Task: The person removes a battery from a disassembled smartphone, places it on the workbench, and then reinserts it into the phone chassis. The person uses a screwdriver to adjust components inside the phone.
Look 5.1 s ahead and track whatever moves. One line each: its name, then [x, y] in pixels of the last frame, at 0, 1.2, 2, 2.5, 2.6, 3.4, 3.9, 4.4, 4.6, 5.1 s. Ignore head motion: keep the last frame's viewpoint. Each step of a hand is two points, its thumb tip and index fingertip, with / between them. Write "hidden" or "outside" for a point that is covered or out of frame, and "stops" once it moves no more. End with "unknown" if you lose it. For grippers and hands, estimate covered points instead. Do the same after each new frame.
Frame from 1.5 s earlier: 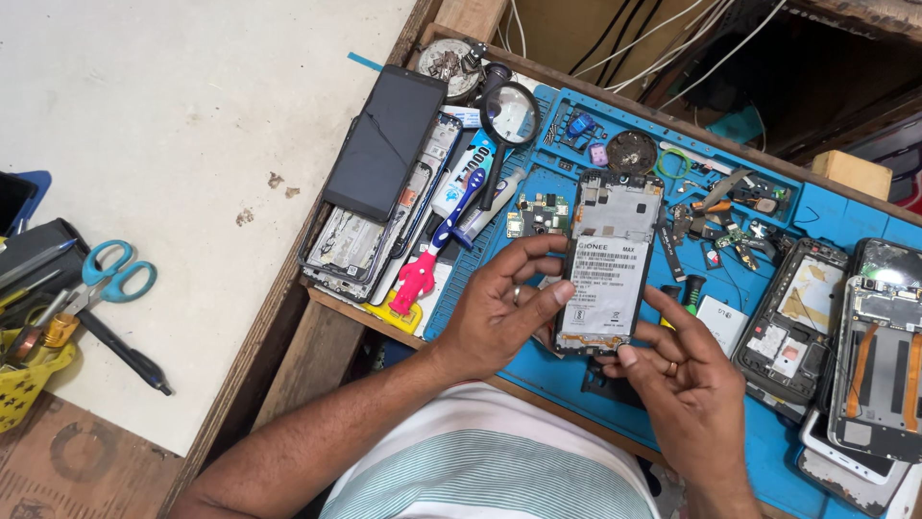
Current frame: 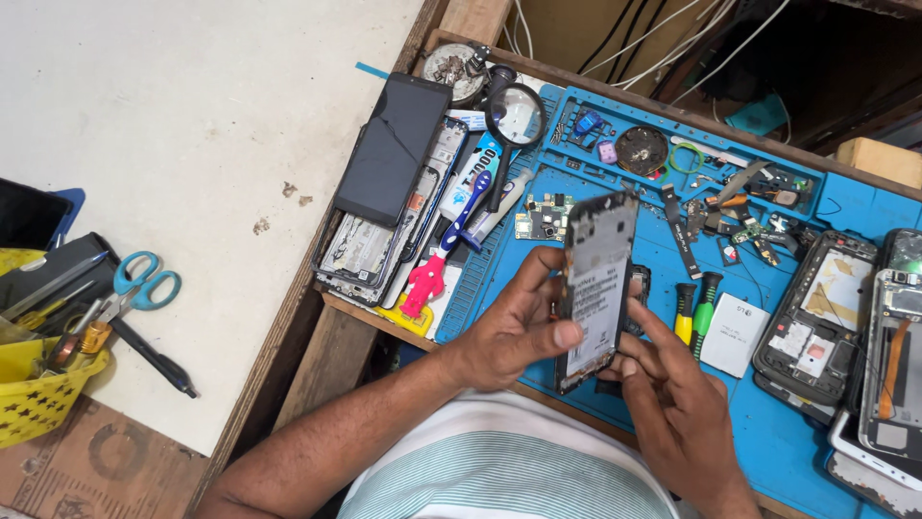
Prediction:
Gionee phone chassis with white label: [596, 291] [587, 285] [609, 299] [606, 294] [606, 294] [617, 296] [621, 303] [587, 255] [563, 235] [569, 243]
green and black screwdriver: [703, 317] [703, 317] [703, 317] [703, 317] [703, 317] [703, 317] [703, 317] [703, 317] [693, 322] [835, 323]
yellow and black screwdriver: [683, 323] [683, 323] [683, 323] [683, 323] [683, 323] [683, 323] [683, 323] [683, 323] [683, 323] [700, 333]
left hand: [574, 331]/[594, 264] [544, 273]/[592, 258] [562, 271]/[603, 285] [553, 261]/[607, 272] [553, 261]/[606, 272] [580, 300]/[613, 279] [592, 331]/[609, 279] [540, 255]/[583, 234] [506, 226]/[574, 212] [511, 227]/[595, 226]
right hand: [627, 364]/[637, 302] [582, 395]/[599, 376] [574, 403]/[584, 381] [575, 399]/[590, 380] [576, 401]/[590, 381] [568, 395]/[579, 362] [575, 399]/[585, 379] [692, 332]/[722, 329] [686, 351]/[726, 354] [840, 339]/[838, 334]

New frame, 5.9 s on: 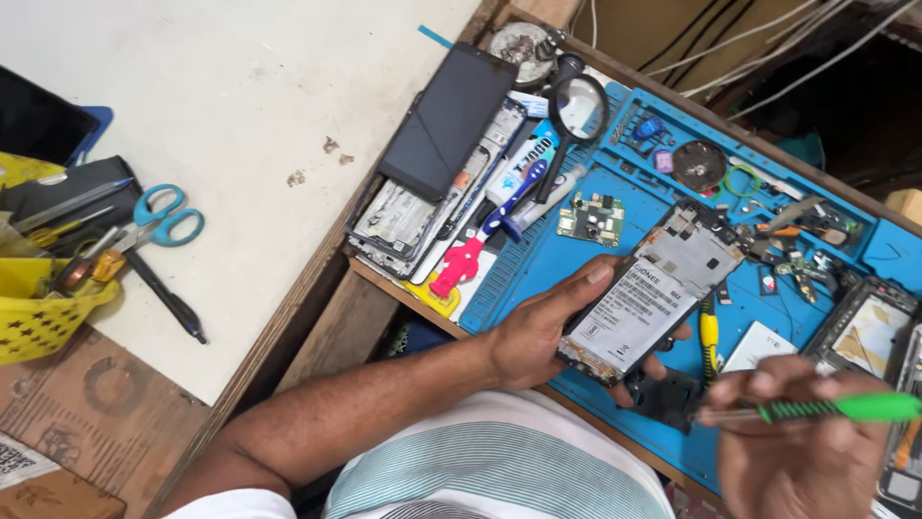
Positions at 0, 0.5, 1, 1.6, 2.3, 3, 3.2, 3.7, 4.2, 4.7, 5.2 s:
Gionee phone chassis with white label: [651, 293] [643, 284] [644, 286] [649, 293] [662, 312] [634, 289] [617, 277] [609, 269] [609, 278] [605, 272] [619, 281]
green and black screwdriver: [836, 409] [873, 358] [828, 359] [825, 389] [711, 386] [690, 432] [666, 441] [625, 446] [630, 451] [614, 449] [616, 445]
left hand: [603, 260]/[667, 283] [594, 261]/[654, 269] [597, 264]/[652, 274] [601, 259]/[668, 275] [619, 287]/[657, 303] [599, 259]/[660, 268] [586, 247]/[641, 251] [578, 249]/[623, 229] [574, 253]/[629, 240] [567, 253]/[628, 242] [582, 265]/[633, 248]
right hand: [844, 420]/[811, 401] [849, 364]/[862, 354] [813, 372]/[806, 362] [802, 395]/[796, 373] [692, 376]/[692, 366] [663, 408]/[695, 400] [641, 412]/[675, 406] [608, 407]/[621, 400] [610, 422]/[624, 411] [598, 417]/[603, 406] [604, 438]/[612, 425]

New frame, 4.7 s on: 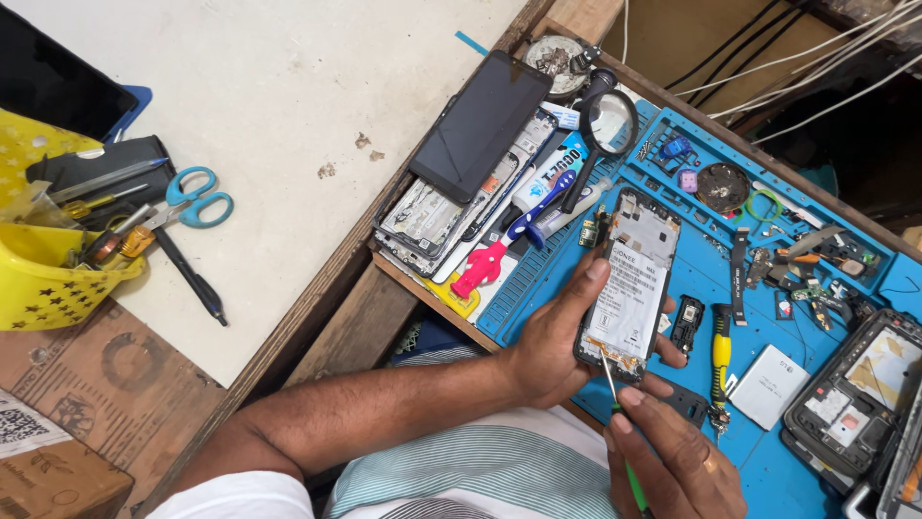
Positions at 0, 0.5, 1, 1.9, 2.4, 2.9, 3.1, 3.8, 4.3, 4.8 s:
Gionee phone chassis with white label: [628, 284] [642, 293] [630, 287] [611, 277] [612, 278] [617, 282] [608, 281] [615, 287] [650, 277] [554, 128]
green and black screwdriver: [628, 458] [630, 455] [611, 456] [630, 450] [661, 458] [678, 466] [664, 466] [728, 470] [796, 449] [787, 442]
left hand: [592, 262]/[651, 256] [608, 275]/[657, 262] [600, 275]/[641, 242] [632, 300]/[627, 252] [606, 270]/[642, 284] [641, 313]/[643, 270] [641, 315]/[628, 240] [596, 267]/[650, 257] [603, 260]/[670, 280] [476, 146]/[585, 133]
right hand: [611, 427]/[618, 415] [614, 448]/[626, 435] [601, 440]/[605, 434] [610, 430]/[622, 424] [634, 431]/[663, 426] [645, 433]/[667, 424] [635, 437]/[656, 431] [703, 429]/[720, 419] [820, 452]/[789, 450] [750, 448]/[769, 421]

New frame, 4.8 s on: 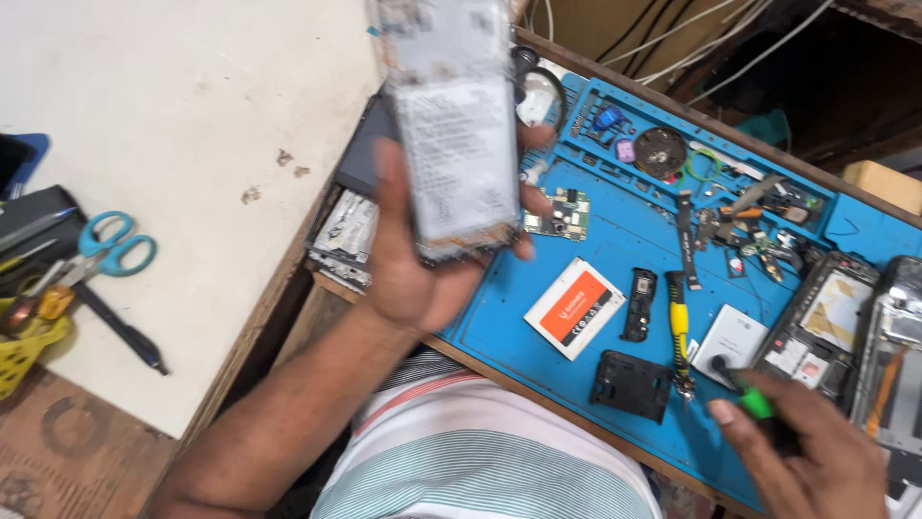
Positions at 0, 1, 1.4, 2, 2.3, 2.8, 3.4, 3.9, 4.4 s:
Gionee phone chassis with white label: [452, 123] [581, 227] [593, 245] [588, 245] [588, 246] [609, 269] [618, 274] [604, 266] [602, 263]
green and black screwdriver: [753, 401] [723, 446] stops
left hand: [368, 155]/[492, 122] [519, 216]/[613, 218] [533, 226]/[619, 244] [537, 222]/[622, 236] [540, 222]/[621, 233] [556, 237]/[630, 278] [560, 245]/[634, 288] [550, 239]/[636, 273] [548, 234]/[640, 259]
right hand: [721, 410]/[736, 380] [702, 382]/[702, 347] [699, 390]/[703, 367] [715, 397]/[691, 361] [710, 387]/[697, 360] [701, 385]/[700, 354] [697, 383]/[696, 353] [702, 378]/[706, 353] [696, 379]/[691, 352]

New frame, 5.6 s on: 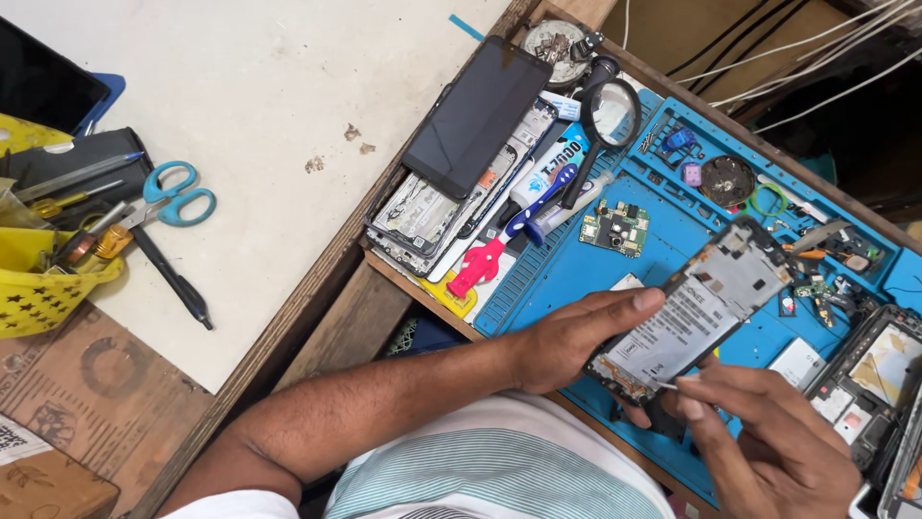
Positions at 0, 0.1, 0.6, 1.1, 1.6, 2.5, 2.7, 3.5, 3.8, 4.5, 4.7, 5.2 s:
Gionee phone chassis with white label: [689, 311] [691, 316] [694, 320] [684, 322] [678, 325] [666, 320] [665, 330] [645, 276] [646, 278] [624, 272] stops
small thin metal blade: [670, 385] [670, 374] [642, 370] [630, 370] [613, 370] [622, 368] [610, 372] [655, 380] [650, 383] [645, 375] [648, 378] [640, 372]
left hand: [649, 290]/[697, 345] [649, 301]/[694, 334] [656, 314]/[700, 327] [647, 299]/[677, 333] [641, 301]/[666, 339] [632, 292]/[662, 334] [632, 302]/[658, 335] [611, 262]/[673, 298] [614, 267]/[672, 293] [627, 307]/[655, 236] [623, 308]/[655, 240] [634, 321]/[662, 240]
right hand: [695, 401]/[697, 380] [678, 396]/[679, 377] [651, 391]/[643, 370] [643, 390]/[637, 364] [636, 395]/[625, 370] [640, 385]/[637, 365] [637, 390]/[624, 373] [648, 386]/[669, 386] [639, 389]/[659, 391] [633, 384]/[651, 382] [636, 383]/[653, 383] [635, 386]/[647, 376]

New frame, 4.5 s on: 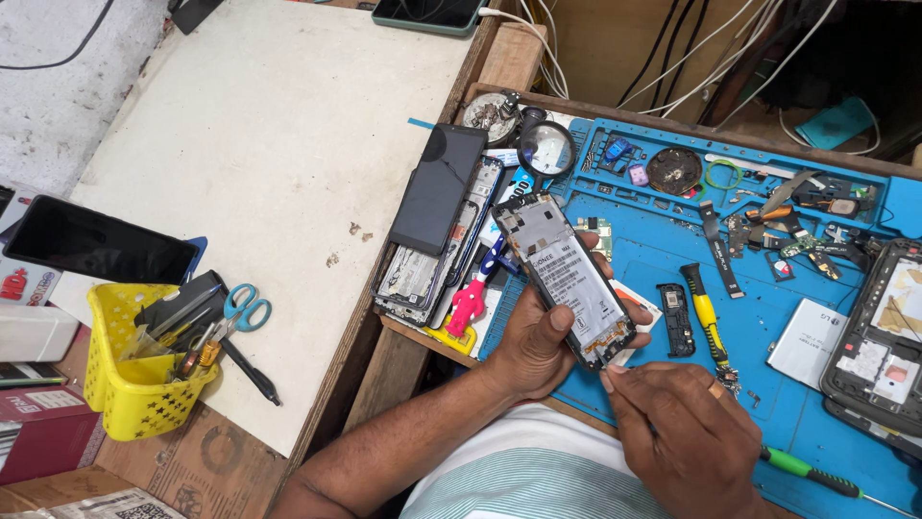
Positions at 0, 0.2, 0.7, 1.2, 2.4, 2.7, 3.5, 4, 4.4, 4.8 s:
Gionee phone chassis with white label: [563, 280] [567, 281] [565, 282] [567, 276] [602, 297] [606, 299] [610, 304] [591, 293] [572, 286] [571, 294]
small thin metal blade: [615, 369] [614, 371] [617, 368] [615, 365] [617, 350] [609, 363] [611, 368] [631, 358] [650, 341] hidden
left hand: [557, 309]/[596, 242] [552, 311]/[596, 245] [562, 320]/[601, 243] [543, 301]/[605, 237] [575, 322]/[638, 271] [586, 334]/[642, 277] [597, 341]/[644, 280] [598, 339]/[619, 251] [588, 334]/[608, 242] [605, 362]/[597, 244]
right hand: [609, 380]/[618, 374] [609, 378]/[615, 374] [617, 383]/[624, 370] [627, 374]/[640, 371] [621, 382]/[626, 363] [615, 392]/[616, 373] [618, 401]/[619, 376] [632, 367]/[645, 359] [661, 361]/[663, 345] [631, 363]/[648, 332]

